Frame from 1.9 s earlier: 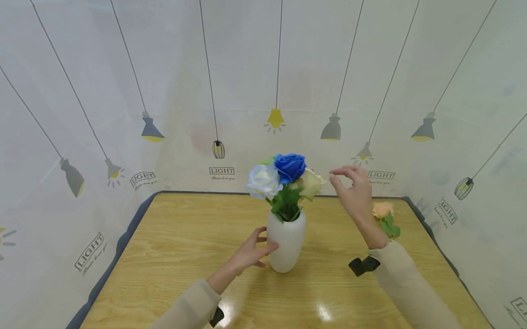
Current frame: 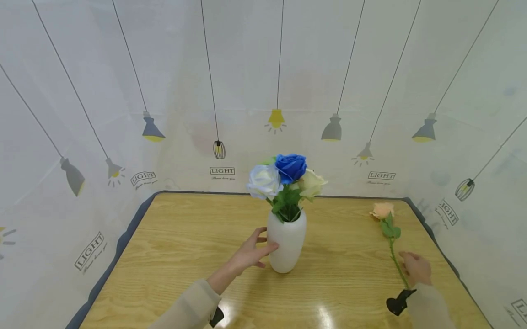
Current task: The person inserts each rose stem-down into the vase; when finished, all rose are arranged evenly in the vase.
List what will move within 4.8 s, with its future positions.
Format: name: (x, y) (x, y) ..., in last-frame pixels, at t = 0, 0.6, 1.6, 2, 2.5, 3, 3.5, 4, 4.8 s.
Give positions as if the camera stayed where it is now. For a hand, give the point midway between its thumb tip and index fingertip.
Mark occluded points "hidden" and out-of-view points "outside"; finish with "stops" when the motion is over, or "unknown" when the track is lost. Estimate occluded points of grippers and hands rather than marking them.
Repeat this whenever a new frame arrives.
peach rose: (390, 229) (388, 231) (356, 208) (349, 186) (336, 166) (344, 147) (319, 140) (299, 160) (295, 168)
right hand: (396, 249) (387, 257) (352, 235) (341, 222) (333, 210) (324, 193) (302, 188) (292, 206) (298, 200)

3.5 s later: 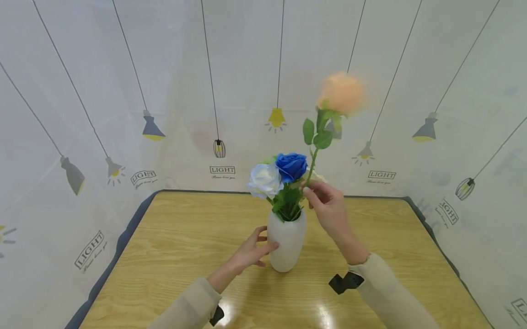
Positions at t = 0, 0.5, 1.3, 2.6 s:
peach rose: (319, 139) (300, 159) (297, 167) (300, 179)
right hand: (302, 188) (292, 205) (298, 199) (296, 194)

